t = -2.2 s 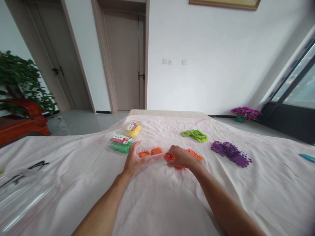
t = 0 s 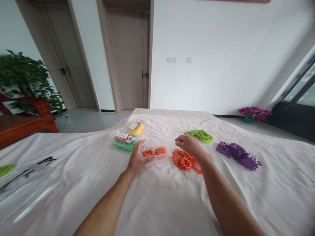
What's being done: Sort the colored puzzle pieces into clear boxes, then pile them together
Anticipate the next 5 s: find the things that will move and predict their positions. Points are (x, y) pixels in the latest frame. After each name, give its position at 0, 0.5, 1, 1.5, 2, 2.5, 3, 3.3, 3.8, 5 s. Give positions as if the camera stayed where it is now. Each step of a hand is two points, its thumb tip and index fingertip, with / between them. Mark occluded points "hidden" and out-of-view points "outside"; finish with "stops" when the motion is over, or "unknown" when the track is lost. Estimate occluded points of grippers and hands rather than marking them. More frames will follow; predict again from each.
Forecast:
orange square frame puzzle piece: hidden (178, 156) (182, 148) (156, 153) (156, 153) (155, 153) (152, 154) (157, 146) (152, 151) (152, 151)
right hand: (178, 143)/(176, 142) (185, 166)/(180, 158) (182, 150)/(180, 146) (175, 143)/(170, 141) (165, 149)/(161, 149) (162, 153)/(158, 146) (157, 156)/(157, 152) (163, 148)/(163, 147) (177, 151)/(168, 151) (178, 145)/(174, 142)

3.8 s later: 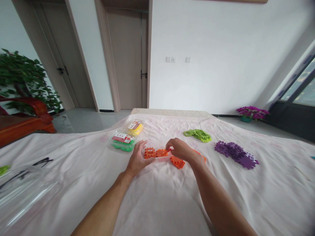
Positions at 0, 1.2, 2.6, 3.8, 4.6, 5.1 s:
small solid orange puzzle piece: hidden hidden (164, 142) (159, 150) (156, 151) (155, 146)
left hand: (154, 158)/(148, 141) (154, 157)/(147, 141) (155, 159)/(148, 142) (157, 161)/(153, 156) (156, 160)/(154, 157) (154, 156)/(150, 148)
right hand: (175, 150)/(166, 150) (177, 144)/(172, 142) (169, 141)/(169, 140) (166, 147)/(163, 147) (158, 153)/(157, 153) (177, 146)/(175, 146)

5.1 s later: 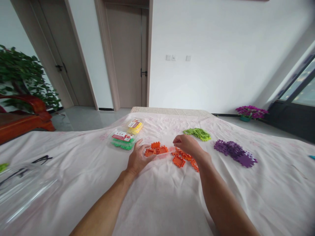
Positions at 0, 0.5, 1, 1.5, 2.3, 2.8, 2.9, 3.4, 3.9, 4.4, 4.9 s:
orange gear-shaped puzzle piece: (179, 161) (178, 161) (177, 141) (152, 150) (154, 150) (151, 151) stops
orange openwork puzzle piece: hidden hidden hidden hidden hidden hidden hidden hidden (174, 152) (173, 152) (176, 144)
right hand: (177, 145)/(175, 145) (179, 167)/(176, 157) (182, 140)/(177, 135) (159, 149)/(155, 144) (160, 148)/(158, 146) (159, 151)/(154, 149) (159, 150)/(154, 148) (177, 149)/(174, 144) (175, 155)/(174, 150) (175, 156)/(174, 150) (177, 148)/(175, 142)

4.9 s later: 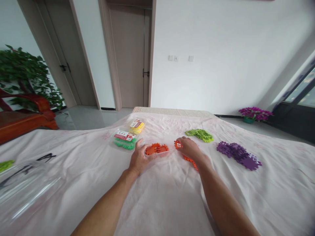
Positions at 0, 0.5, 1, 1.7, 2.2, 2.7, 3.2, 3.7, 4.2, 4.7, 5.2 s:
orange openwork puzzle piece: (178, 145) (165, 147) (166, 147) (164, 148) (164, 148) (164, 148) hidden hidden hidden hidden hidden
orange openwork puzzle piece: hidden hidden hidden hidden hidden (196, 153) (175, 139) (164, 147) stops
left hand: (156, 154)/(152, 146) (156, 153)/(152, 145) (156, 154)/(153, 145) (156, 154)/(153, 145) (156, 154)/(151, 144) (155, 153)/(152, 147) (150, 148)/(152, 144) (149, 150)/(152, 146) stops
right hand: (179, 148)/(177, 143) (169, 150)/(162, 143) (167, 149)/(162, 145) (169, 145)/(165, 144) (193, 151)/(191, 144) (196, 155)/(193, 149) (172, 145)/(170, 135) (162, 152)/(161, 148) (161, 148)/(160, 147) (171, 142)/(166, 142) (195, 153)/(192, 146)

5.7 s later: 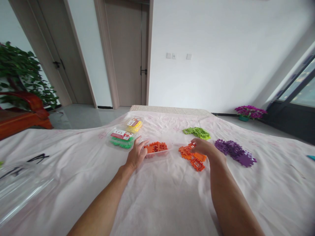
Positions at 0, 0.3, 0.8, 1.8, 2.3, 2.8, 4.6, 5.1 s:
orange ring-shaped puzzle piece: (192, 147) (173, 138) (152, 146) hidden hidden hidden hidden hidden
solid orange square puzzle piece: hidden hidden (199, 156) (200, 157) (201, 158) (199, 151) hidden (164, 148)
left hand: (145, 148)/(149, 141) (146, 148)/(148, 140) (150, 148)/(147, 138) (149, 149)/(154, 147) stops
right hand: (192, 151)/(190, 142) (173, 144)/(170, 133) (153, 148)/(149, 144) (175, 142)/(171, 138) (196, 157)/(194, 149) (197, 146)/(196, 145) unknown

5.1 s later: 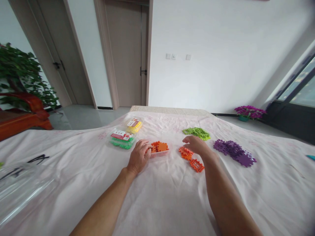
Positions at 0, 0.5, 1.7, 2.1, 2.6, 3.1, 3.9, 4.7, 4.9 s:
orange square frame puzzle piece: (185, 151) (185, 149) (155, 148) (152, 150) (152, 150) (153, 150) hidden hidden hidden
flat orange toothed puzzle piece: hidden hidden (186, 150) (186, 150) (186, 150) (185, 151) (178, 139) (166, 148) (167, 147)
left hand: (150, 150)/(153, 148) (152, 150)/(149, 139) (156, 157)/(148, 137) (156, 156)/(148, 138) (156, 156)/(149, 138) (157, 156)/(158, 150) stops
right hand: (185, 146)/(182, 142) (190, 153)/(187, 147) (159, 151)/(154, 144) (159, 150)/(155, 147) (161, 147)/(154, 145) (186, 151)/(184, 144) (179, 142)/(178, 135) (174, 146)/(169, 145) (184, 146)/(182, 142)

